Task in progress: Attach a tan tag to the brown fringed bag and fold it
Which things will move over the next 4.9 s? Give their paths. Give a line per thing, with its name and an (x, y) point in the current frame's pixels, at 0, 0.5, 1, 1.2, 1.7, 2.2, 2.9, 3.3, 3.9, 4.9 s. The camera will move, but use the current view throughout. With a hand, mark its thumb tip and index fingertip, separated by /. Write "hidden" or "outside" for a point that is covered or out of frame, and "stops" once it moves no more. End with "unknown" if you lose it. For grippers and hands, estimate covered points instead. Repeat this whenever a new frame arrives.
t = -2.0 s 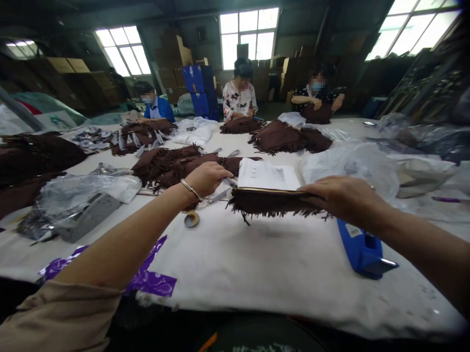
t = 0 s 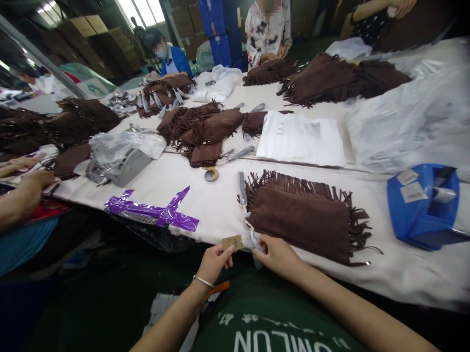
brown fringed bag: (303, 220) (303, 220) (303, 220) (303, 220) (303, 220) (303, 220) (303, 220) (303, 220) (303, 220) (305, 211)
tan paper tag: (232, 242) (261, 238) (271, 214) (275, 206) hidden hidden hidden hidden hidden (297, 216)
left hand: (236, 248)/(237, 256) (266, 248)/(266, 256) (232, 230)/(237, 221) (247, 243)/(248, 234) (245, 225)/(246, 234) (236, 178)/(242, 180) (259, 250)/(249, 261) (252, 235)/(246, 238) (263, 225)/(259, 236) (258, 195)/(264, 196)
right hand: (254, 249)/(253, 248) (269, 245)/(263, 225) (271, 220)/(266, 217) (275, 207)/(271, 201) (270, 212)/(263, 198) (264, 210)/(260, 200) (268, 236)/(268, 212) (278, 237)/(271, 217) (269, 239)/(271, 214) (288, 226)/(271, 212)

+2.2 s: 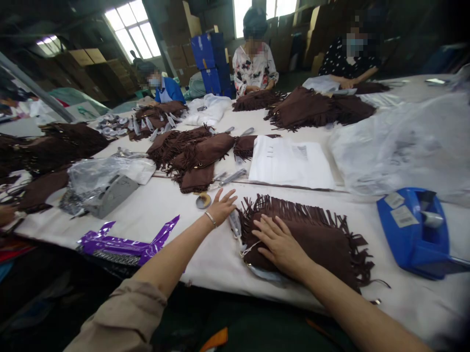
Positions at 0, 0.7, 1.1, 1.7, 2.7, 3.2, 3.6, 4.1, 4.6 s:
brown fringed bag: (305, 244) (305, 244) (305, 244) (305, 244) (305, 243) (310, 244) (304, 237) (294, 237) (307, 236)
left hand: (230, 209)/(237, 210) (261, 301)/(250, 316) (251, 281)/(245, 283) (263, 267)/(259, 279) (255, 229)/(261, 227) (265, 232)/(263, 219) (292, 239)/(289, 222) (324, 267)/(345, 250) (320, 263)/(349, 254)
right hand: (263, 247)/(257, 235) (270, 279)/(267, 249) (280, 278)/(270, 254) (271, 284)/(270, 250) (290, 266)/(270, 250) (288, 269)/(268, 254) (298, 285)/(290, 255) (405, 293)/(381, 280) (387, 242)/(356, 228)

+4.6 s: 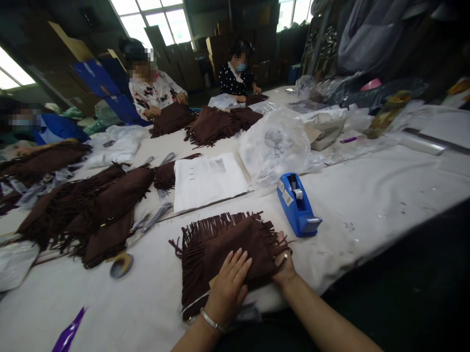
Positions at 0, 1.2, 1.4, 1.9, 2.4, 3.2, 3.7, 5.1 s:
brown fringed bag: (226, 257) (211, 274) (213, 273) (211, 269) (217, 258) (210, 259) (214, 266) (219, 257)
left hand: (239, 282)/(252, 261) (147, 300)/(155, 281) (182, 278)/(173, 262) (151, 270)/(166, 265) (178, 231)/(190, 237) (202, 292)/(213, 267) (178, 242)/(186, 243) (245, 254)/(247, 237)
right hand: (276, 232)/(256, 231) (244, 249)/(237, 233) (247, 245)/(241, 231) (274, 221)/(269, 220) (235, 209)/(232, 220) (225, 272)/(219, 275) (225, 210)/(225, 216) (245, 222)/(240, 225)

